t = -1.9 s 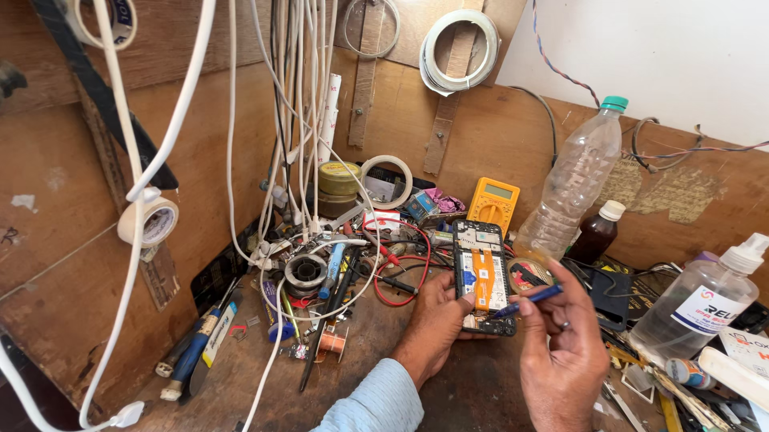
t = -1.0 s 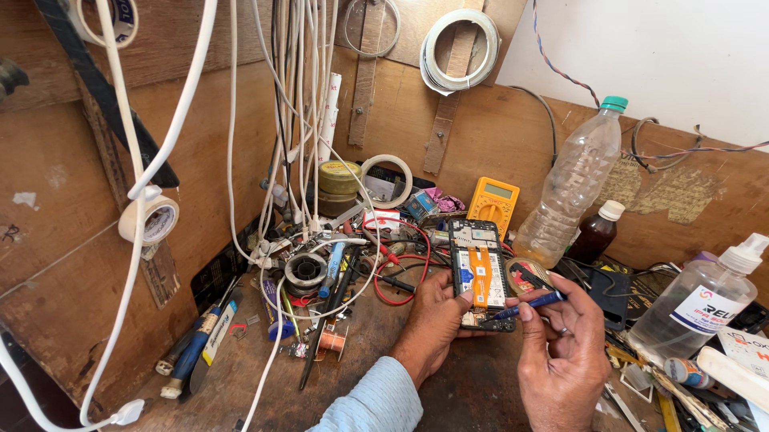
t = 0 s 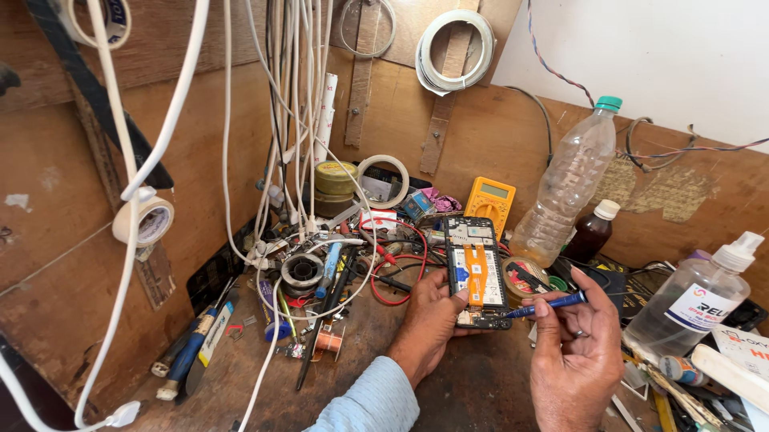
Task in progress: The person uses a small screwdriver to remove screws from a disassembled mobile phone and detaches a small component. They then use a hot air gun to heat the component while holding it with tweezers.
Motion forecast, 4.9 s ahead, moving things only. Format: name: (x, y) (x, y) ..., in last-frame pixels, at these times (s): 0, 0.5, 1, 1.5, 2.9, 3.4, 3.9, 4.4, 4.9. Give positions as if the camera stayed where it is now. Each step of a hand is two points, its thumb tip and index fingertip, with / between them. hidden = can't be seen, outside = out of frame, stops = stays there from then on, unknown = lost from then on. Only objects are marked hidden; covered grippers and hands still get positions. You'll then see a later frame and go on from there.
disassembled mobile phone: (476, 272) (475, 268) (478, 264) (479, 267) (486, 273) (490, 274) (490, 275) (495, 279) (498, 279)
small blue screwdriver: (543, 306) (588, 315) (575, 353) (562, 340) (540, 356) (538, 354) (540, 358) stops
left hand: (468, 289)/(472, 273) (464, 286)/(466, 270) (463, 276)/(467, 259) (462, 274)/(468, 254) (467, 275)/(475, 258) (468, 277)/(475, 258) (468, 277)/(478, 260) (472, 281)/(482, 261) (473, 281)/(484, 261)
right hand: (540, 303)/(577, 270) (586, 308)/(625, 284) (567, 350)/(583, 351) (564, 351)/(557, 321) (517, 348)/(524, 338) (518, 354)/(523, 338) (513, 348)/(518, 338) (516, 356)/(523, 354) (512, 356)/(517, 342)

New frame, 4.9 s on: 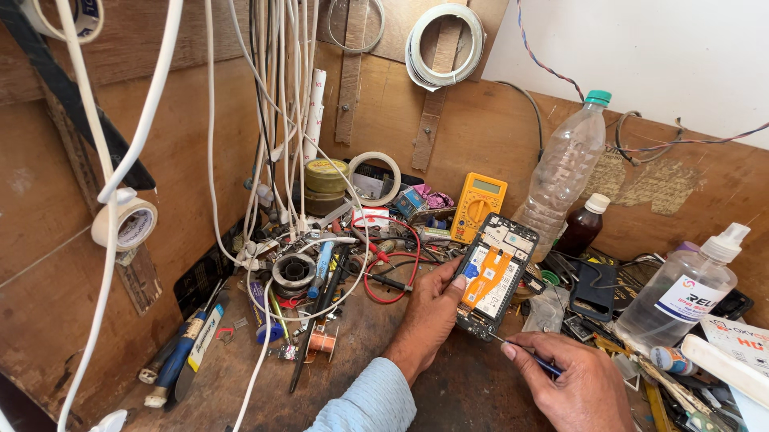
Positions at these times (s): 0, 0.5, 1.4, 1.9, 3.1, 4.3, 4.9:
disassembled mobile phone: (491, 275) (491, 278) (486, 279) (492, 273) (498, 275) (500, 275) (507, 280)
small blue screwdriver: (532, 355) (531, 357) (536, 355) (535, 358) (532, 359) (543, 355) (530, 338)
left hand: (467, 277)/(477, 256) (463, 276)/(475, 260) (467, 279)/(475, 274) (466, 279)/(475, 270) (466, 278)/(479, 269) (470, 278)/(480, 270) (476, 278)/(487, 267)

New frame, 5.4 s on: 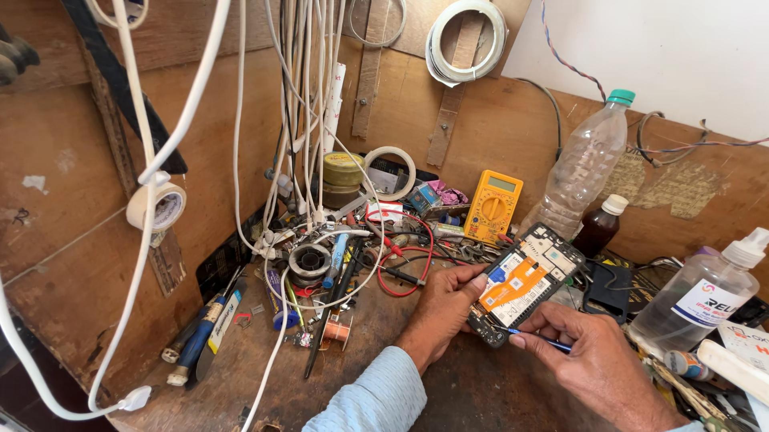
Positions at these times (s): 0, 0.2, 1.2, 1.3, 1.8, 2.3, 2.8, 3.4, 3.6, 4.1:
disassembled mobile phone: (521, 282) (520, 283) (519, 283) (518, 283) (518, 284) (519, 284) (516, 288) (519, 289) (520, 289) (496, 261)
small blue screwdriver: (538, 340) (535, 341) (535, 344) (535, 344) (533, 346) (534, 348) (529, 346) (530, 349) (530, 351) (583, 309)
left hand: (487, 275)/(499, 267) (485, 276)/(498, 269) (481, 273)/(495, 269) (481, 275)/(495, 270) (483, 276)/(497, 272) (483, 278)/(496, 273) (483, 280)/(496, 274) (484, 280)/(498, 277) (486, 281)/(499, 278) (474, 272)/(475, 263)
right hand: (512, 339)/(524, 332) (512, 339)/(527, 341) (517, 344)/(522, 344) (517, 343)/(521, 343) (515, 346)/(521, 345) (518, 348)/(526, 347) (518, 346)/(525, 345) (517, 350)/(523, 353) (517, 351)/(521, 349) (582, 318)/(586, 302)

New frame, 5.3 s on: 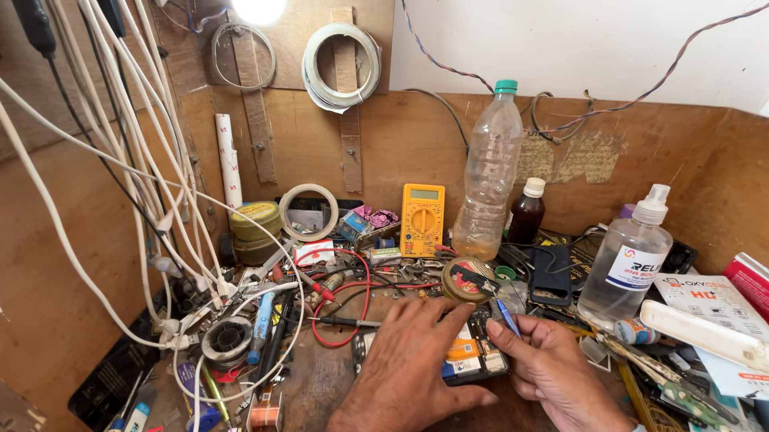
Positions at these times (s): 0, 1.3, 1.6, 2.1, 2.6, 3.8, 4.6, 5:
disassembled mobile phone: (439, 349) (412, 348) (410, 349) (410, 350) (411, 352) (416, 339) (436, 352) (440, 354)
small blue screwdriver: (508, 318) (504, 351) (502, 353) (500, 359) (496, 359) (515, 308) (508, 313) (507, 314)
left hand: (485, 403)/(467, 303) (454, 368)/(417, 301) (454, 367)/(416, 303) (455, 368)/(419, 309) (455, 371)/(418, 309) (460, 355)/(422, 279) (439, 299)/(433, 274) (437, 319)/(444, 294)
right hand: (496, 327)/(490, 334) (488, 344)/(489, 322) (486, 347)/(489, 327) (480, 355)/(482, 334) (476, 358)/(476, 336) (514, 322)/(515, 298) (493, 324)/(487, 339) (494, 326)/(486, 337)

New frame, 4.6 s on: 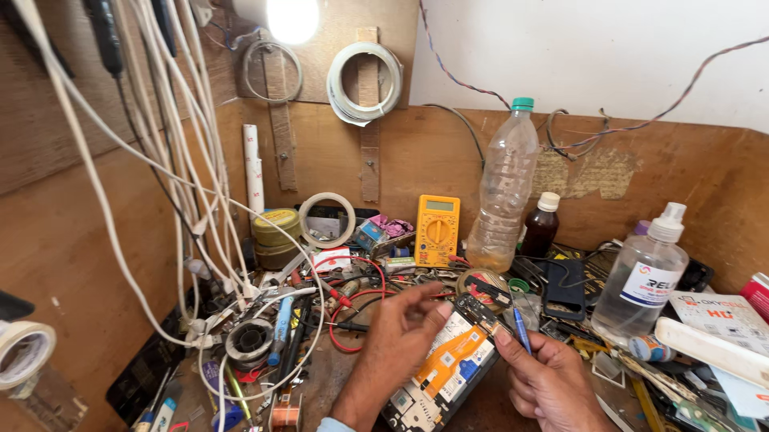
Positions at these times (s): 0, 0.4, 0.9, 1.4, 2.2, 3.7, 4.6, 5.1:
small blue screwdriver: (520, 326) (519, 326) (516, 328) (518, 325) (516, 346) (507, 359) (512, 364) (506, 356)
left hand: (452, 309)/(446, 284) (449, 330)/(457, 305) (463, 298)/(460, 330) (468, 319)/(460, 328) (447, 323)/(447, 311) (447, 325)/(451, 308) (449, 324)/(444, 305) (448, 326)/(449, 310)
right hand: (504, 336)/(498, 351) (505, 338)/(497, 349) (501, 341)/(495, 351) (503, 340)/(495, 347) (506, 342)/(504, 328) (486, 351)/(488, 341) stops

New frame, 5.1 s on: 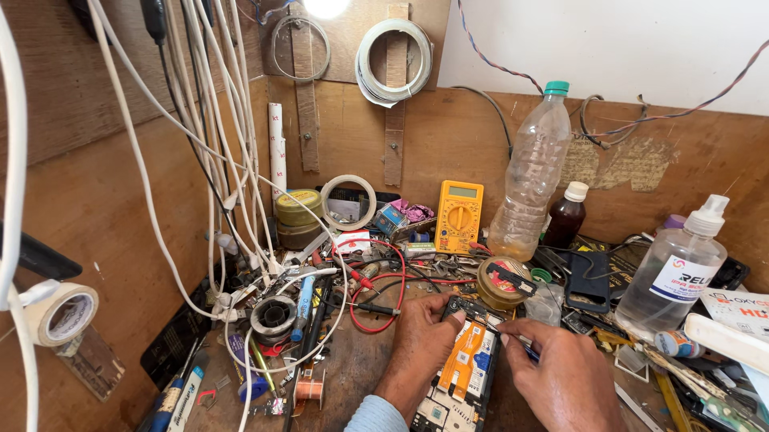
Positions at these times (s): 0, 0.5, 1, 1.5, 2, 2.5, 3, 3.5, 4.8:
right hand: (507, 342)/(508, 330) (499, 337)/(503, 327) (497, 333)/(500, 325) (502, 333)/(506, 323) (496, 332)/(503, 321) (496, 326)/(500, 320) (496, 335)/(497, 322) (495, 338)/(499, 325) (483, 334)/(487, 321)

